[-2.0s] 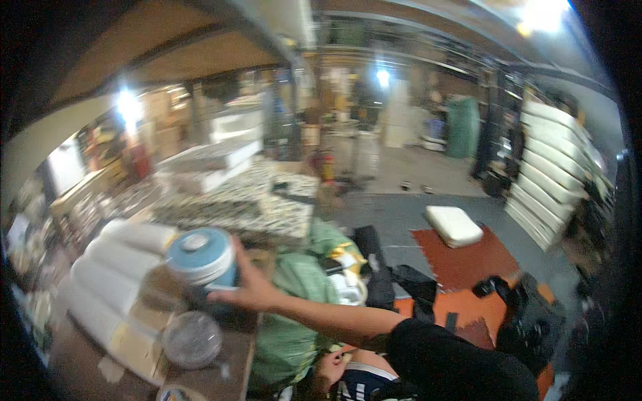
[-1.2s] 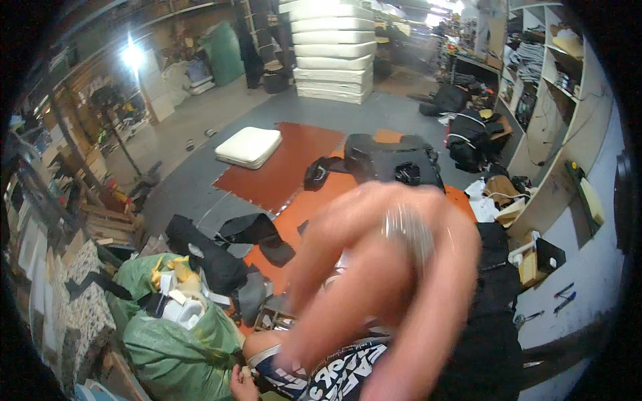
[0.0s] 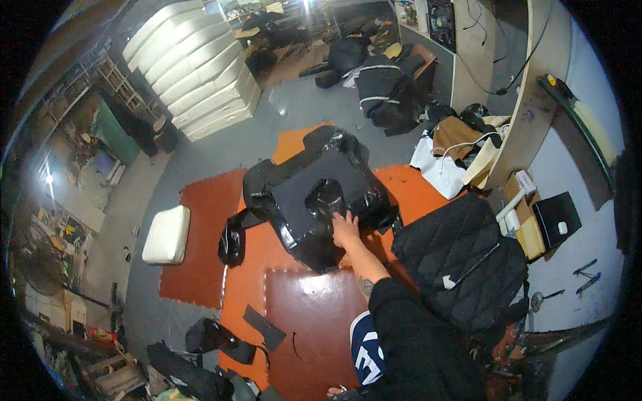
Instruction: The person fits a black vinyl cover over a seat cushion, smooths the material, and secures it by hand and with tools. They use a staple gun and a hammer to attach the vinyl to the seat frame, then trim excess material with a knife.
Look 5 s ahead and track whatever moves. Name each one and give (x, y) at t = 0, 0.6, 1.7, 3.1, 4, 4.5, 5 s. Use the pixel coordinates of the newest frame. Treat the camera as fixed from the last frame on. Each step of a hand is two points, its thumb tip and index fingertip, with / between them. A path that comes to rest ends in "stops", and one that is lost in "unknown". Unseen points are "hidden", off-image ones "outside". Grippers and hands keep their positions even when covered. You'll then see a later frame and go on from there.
black vinyl-covered seat: (316, 198) (316, 198) (315, 205) (326, 286) (339, 285) (293, 295) (278, 268)
crumpled glossy black vinyl scrap: (326, 198) (467, 243) stops
left hand: outside (291, 325)/(287, 326) (288, 331)/(293, 332) (262, 331)/(274, 333) (268, 306)/(280, 309) (206, 326)/(220, 319) (185, 305)/(206, 310)
right hand: (336, 237)/(335, 220) (421, 258)/(423, 253) (343, 214)/(334, 218) (416, 309)/(415, 317) (410, 305)/(399, 310) (405, 299)/(412, 276) (388, 274)/(396, 255)

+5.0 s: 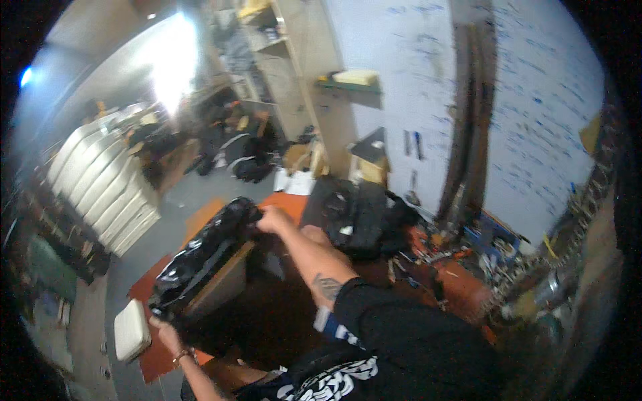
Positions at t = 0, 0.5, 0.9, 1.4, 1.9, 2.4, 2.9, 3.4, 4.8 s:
black vinyl-covered seat: (206, 263) (231, 303) (238, 303) (239, 308) (232, 310) stops
metal scissors: hidden hidden hidden hidden hidden (272, 312) (239, 393) (239, 387) (254, 389)
left hand: (157, 317)/(175, 328) (178, 350)/(197, 357) (201, 362)/(220, 370) (217, 397)/outside outside/(183, 393) outside/(184, 387) outside outside/(220, 392) (234, 391)/(214, 383)
right hand: (258, 225)/(261, 218) (275, 262)/(283, 242) (304, 255)/(301, 253) (430, 266)/(429, 256) (424, 271)/(418, 256) (293, 324)/(271, 302) (247, 400)/(244, 394) (240, 386)/(240, 384) (261, 393)/(245, 380)

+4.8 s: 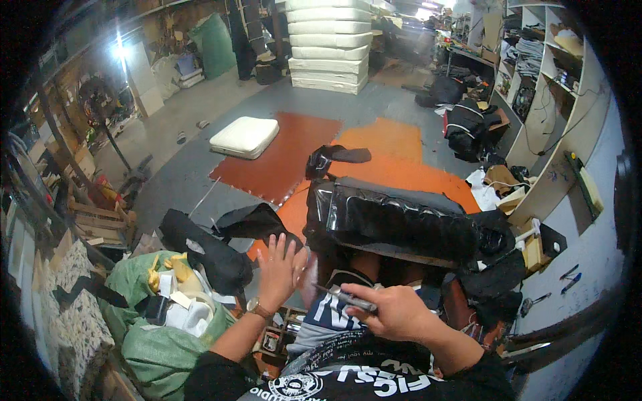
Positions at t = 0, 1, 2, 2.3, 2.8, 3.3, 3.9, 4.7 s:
metal scissors: (349, 299) (333, 255) (364, 273) (368, 273) (368, 273) (365, 272) stops
left hand: (297, 266)/(292, 244) (366, 278)/(351, 242) (386, 283)/(391, 283) (389, 281)/(394, 281) (388, 280)/(394, 278) (385, 279)/(390, 279) (381, 277)/(383, 274) (384, 278)/(386, 275)
right hand: (351, 309)/(350, 283) (343, 265)/(342, 261) (359, 141)/(360, 174) (358, 139)/(356, 168) (350, 153)/(359, 181) (377, 160)/(383, 155) (368, 199)/(361, 184) (370, 210)/(355, 189)

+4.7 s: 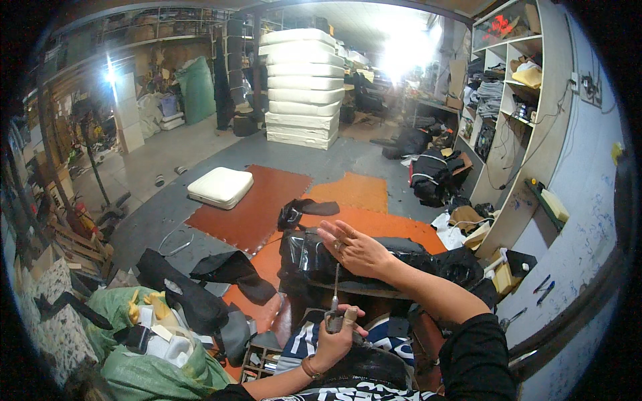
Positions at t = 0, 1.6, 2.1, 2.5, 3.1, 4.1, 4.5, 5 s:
right hand: (339, 255)/(325, 237) (317, 213)/(322, 239) (331, 216)/(336, 233) (324, 217)/(330, 212) (332, 246)/(316, 233) (342, 268)/(322, 253) (346, 262)/(329, 245) (358, 342)/(355, 310)

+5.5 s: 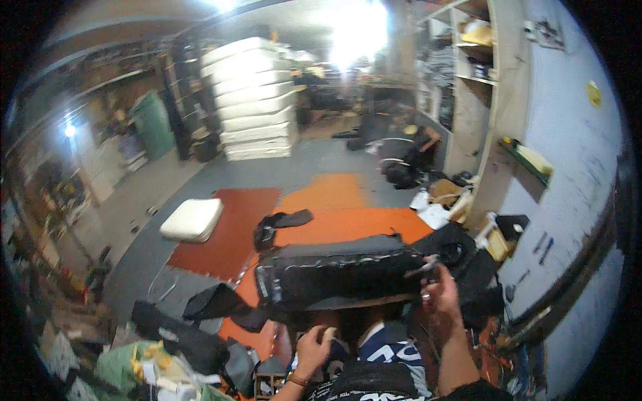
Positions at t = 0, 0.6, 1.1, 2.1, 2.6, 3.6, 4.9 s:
metal scissors: (425, 269) (398, 272) (474, 260) (441, 310) (423, 294) (471, 297) (458, 312)
left hand: (331, 330)/(326, 327) (324, 324)/(317, 324) (327, 329)/(324, 329) (266, 370)/(275, 326) outside (380, 374)/(430, 370) (330, 323)/(341, 319)
right hand: (426, 283)/(426, 264) (372, 287)/(365, 260) (461, 271)/(460, 243) (431, 325)/(427, 294) (415, 307)/(416, 281) (465, 313)/(459, 272) (449, 330)/(442, 291)

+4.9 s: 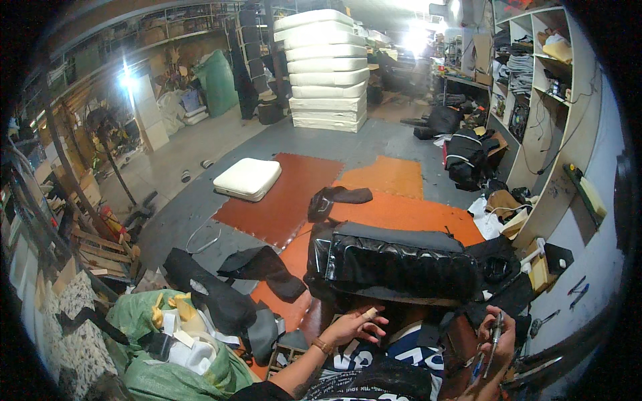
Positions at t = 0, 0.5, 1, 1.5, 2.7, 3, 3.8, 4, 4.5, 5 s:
black vinyl-covered seat: (393, 266) (393, 266) (393, 266) (393, 266) (409, 257) (400, 258) (400, 258) (394, 259) (400, 256) (401, 256)
metal scissors: (496, 334) (496, 328) (491, 308) (471, 356) (518, 335) (518, 335) hidden hidden hidden hidden
left hand: (372, 311)/(383, 310) (373, 311)/(382, 311) (368, 312)/(378, 314) (358, 312)/(368, 313) (420, 225)/(411, 208) (405, 226)/(404, 207) (397, 222)/(387, 223) (396, 224)/(384, 230) (400, 228)/(384, 237) (404, 228)/(384, 239)
right hand: (483, 350)/(488, 307) (482, 344)/(487, 302) (481, 319)/(489, 307) (474, 350)/(479, 350) (441, 314)/(443, 301) (483, 373)/(468, 368) (426, 274)/(427, 257) (420, 284)/(418, 264) (398, 290)/(397, 285) (417, 286)/(422, 269)

